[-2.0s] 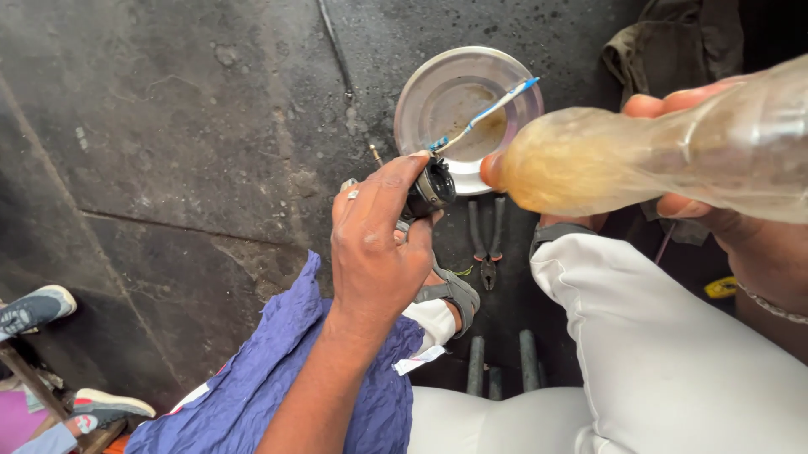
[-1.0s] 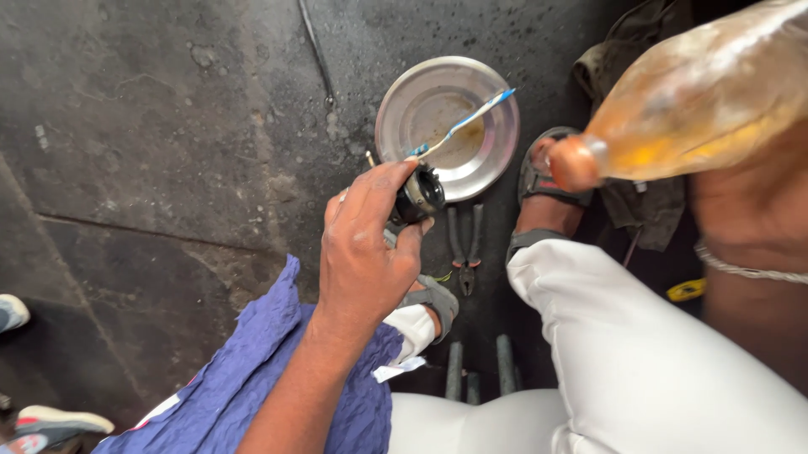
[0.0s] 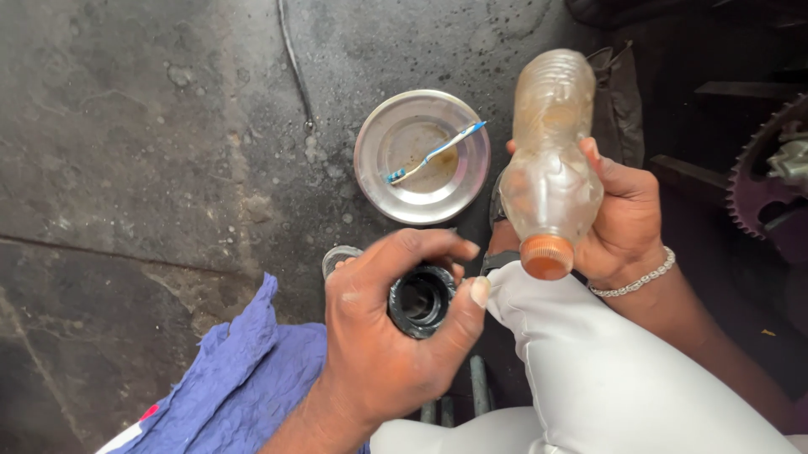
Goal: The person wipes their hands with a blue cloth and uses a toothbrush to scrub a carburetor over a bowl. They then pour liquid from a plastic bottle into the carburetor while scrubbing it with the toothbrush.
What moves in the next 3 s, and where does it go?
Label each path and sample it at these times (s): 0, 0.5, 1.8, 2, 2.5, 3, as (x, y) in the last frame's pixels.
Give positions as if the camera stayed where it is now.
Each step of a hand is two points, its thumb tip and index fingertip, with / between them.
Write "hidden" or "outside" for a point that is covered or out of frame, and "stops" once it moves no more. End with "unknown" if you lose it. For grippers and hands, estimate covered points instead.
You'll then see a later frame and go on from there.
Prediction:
clear plastic bottle with orange cap: (553, 154) (572, 135) (555, 145) (554, 146) (548, 149) (606, 161)
black and metal carburetor part: (422, 300) (424, 306) (437, 303) (438, 301) (440, 303) (410, 252)
left hand: (484, 286)/(458, 258) (483, 292)/(470, 265) (493, 285)/(471, 262) (494, 282)/(471, 262) (494, 279)/(472, 255) (451, 241)/(448, 223)
right hand: (598, 141)/(520, 150) (611, 147)/(564, 148) (590, 145)/(537, 152) (586, 149)/(535, 152) (581, 152)/(534, 164) (651, 176)/(635, 150)

